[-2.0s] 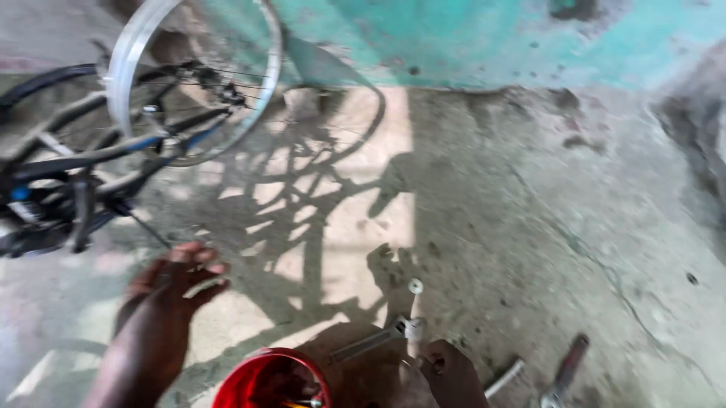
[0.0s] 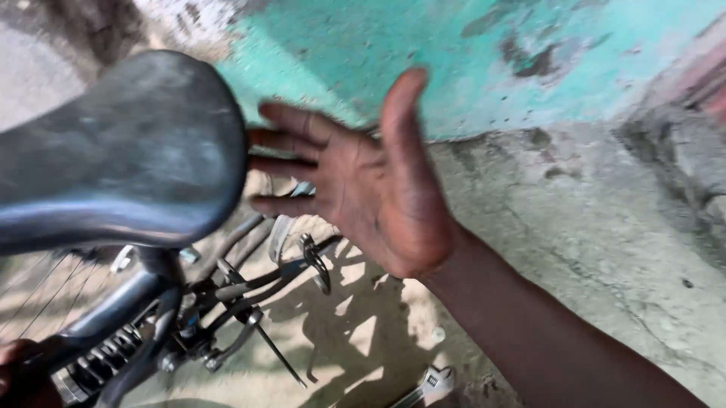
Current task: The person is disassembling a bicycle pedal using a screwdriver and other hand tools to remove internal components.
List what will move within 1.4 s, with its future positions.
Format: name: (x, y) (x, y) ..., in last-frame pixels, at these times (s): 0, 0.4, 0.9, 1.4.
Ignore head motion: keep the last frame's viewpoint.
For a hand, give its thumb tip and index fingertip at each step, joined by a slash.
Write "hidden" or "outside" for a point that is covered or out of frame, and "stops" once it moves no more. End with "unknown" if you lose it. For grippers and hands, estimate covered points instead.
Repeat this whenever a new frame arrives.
black and blue bicycle: hidden (415, 194) (514, 191) (502, 196)
right hand: (417, 97)/(257, 113) (648, 8)/outside outside (460, 342)/(459, 346)

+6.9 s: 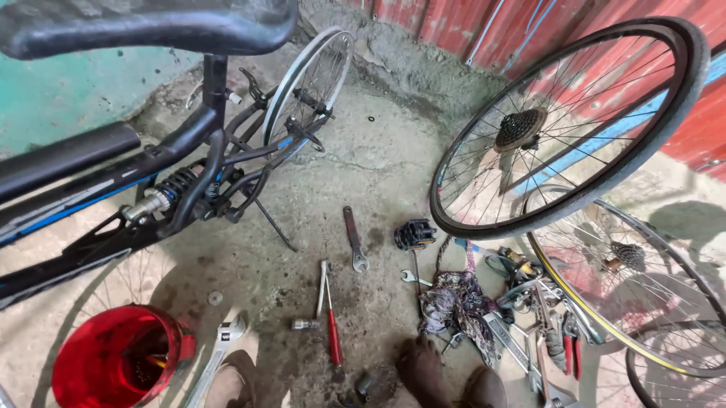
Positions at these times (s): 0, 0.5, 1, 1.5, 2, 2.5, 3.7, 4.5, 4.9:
black pedal with orange reflector: hidden hidden (398, 334) (405, 353) (394, 357) (396, 323) (382, 355) (376, 330) (412, 325)
right hand: (404, 352)/(406, 352) (386, 378)/(410, 357) outside/(424, 264) (440, 330)/(439, 329) (424, 350)/(432, 353) (423, 301)/(423, 339) (425, 304)/(421, 358) (417, 298)/(397, 312) (413, 314)/(387, 314)

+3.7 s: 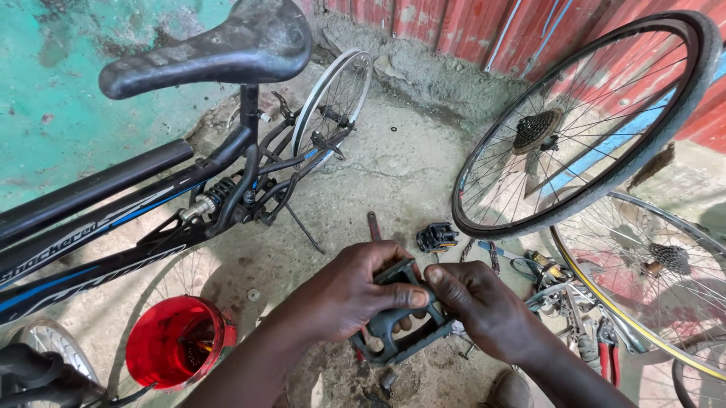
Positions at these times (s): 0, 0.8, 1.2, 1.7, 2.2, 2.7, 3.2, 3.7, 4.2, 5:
black pedal with orange reflector: (399, 314) (396, 299) (424, 290) (361, 225) (354, 242) (347, 212) (380, 258) (389, 282) (325, 221) (313, 198)
red-handled screwdriver: (358, 354) (358, 354) (358, 354) (358, 354) (361, 320) (380, 321) (459, 253) (464, 250) (437, 271) (385, 274)
left hand: (422, 302)/(415, 289) (398, 262)/(392, 268) (427, 314)/(429, 257) (356, 225)/(351, 218) (340, 239)/(343, 226) (314, 210)/(325, 205) (348, 202)/(367, 234) (384, 233)/(405, 250) (318, 187)/(323, 183) (280, 161)/(299, 179)
right hand: (433, 271)/(434, 321) (429, 270)/(415, 288) (429, 289)/(407, 290) (358, 314)/(346, 336) (339, 363)/(354, 345) (379, 326)/(385, 336) (429, 296)/(411, 282) (388, 312)/(404, 288) (404, 334)/(396, 292) (399, 328)/(394, 293)

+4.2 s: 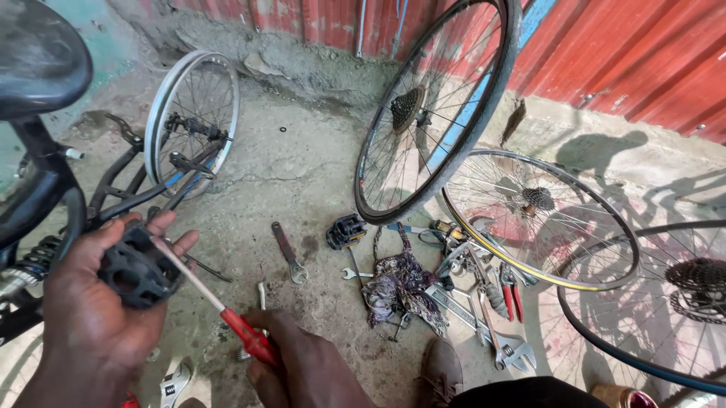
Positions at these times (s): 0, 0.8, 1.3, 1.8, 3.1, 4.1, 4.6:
black pedal with orange reflector: (141, 267) (117, 243) (135, 231) (149, 226) (162, 313) (208, 288) (135, 246)
red-handled screwdriver: (227, 315) (141, 344) (150, 309) (207, 271) (128, 314) outside (172, 343)
left hand: (113, 230)/(127, 221) (40, 211)/(93, 223) (91, 218)/(92, 222) (138, 232)/(146, 244) (79, 220)/(133, 239) (159, 262)/(247, 256) (60, 223)/(143, 184)
right hand: (262, 372)/(249, 325) (261, 364)/(254, 323) (276, 323)/(267, 292) (302, 295)/(305, 277) (257, 349)/(240, 308) (190, 343)/(213, 290) (261, 374)/(275, 336)

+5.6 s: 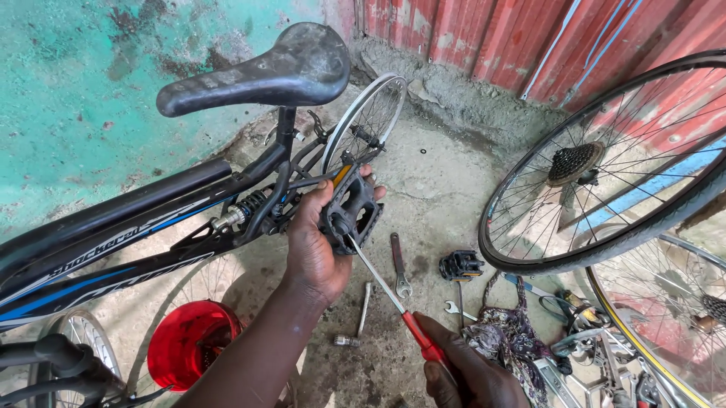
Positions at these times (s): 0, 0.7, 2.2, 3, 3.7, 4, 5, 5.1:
black pedal with orange reflector: (352, 213) (350, 210) (379, 369) (399, 376) stops
red-handled screwdriver: (406, 316) (403, 318) (463, 383) (437, 407) (432, 402) stops
left hand: (324, 188)/(355, 168) (329, 199)/(351, 171) (372, 345)/(353, 352) (393, 356)/(395, 349) (393, 358)/(396, 355) stops
right hand: (426, 361)/(420, 326) (427, 368)/(417, 328) (478, 396)/(483, 389) outside outside stops

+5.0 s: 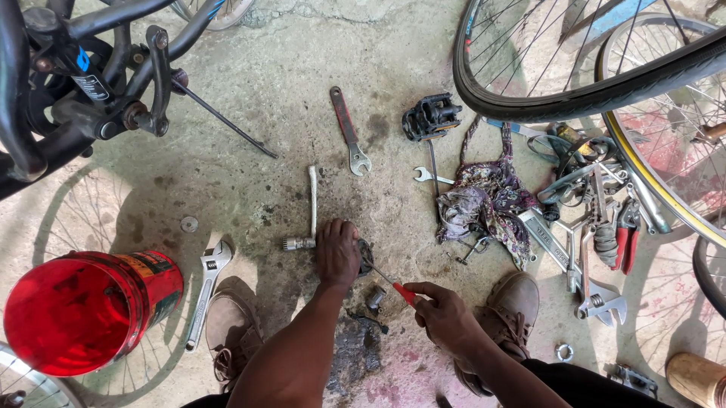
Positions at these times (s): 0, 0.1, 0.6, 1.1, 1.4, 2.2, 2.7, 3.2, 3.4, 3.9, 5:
red-handled screwdriver: (397, 287) (396, 287) (398, 273) (383, 273) (380, 288) (395, 281) (396, 279) (399, 276) (394, 281) (381, 289) (379, 286)
right hand: (418, 301)/(405, 292) (417, 300)/(404, 292) (411, 281)/(405, 277) (390, 281)/(386, 269) (380, 309)/(377, 292) (406, 288)/(400, 286) (409, 289)/(402, 286) (414, 286)/(407, 281) (404, 287)/(401, 278) (391, 315)/(388, 290) (384, 323)/(378, 291)

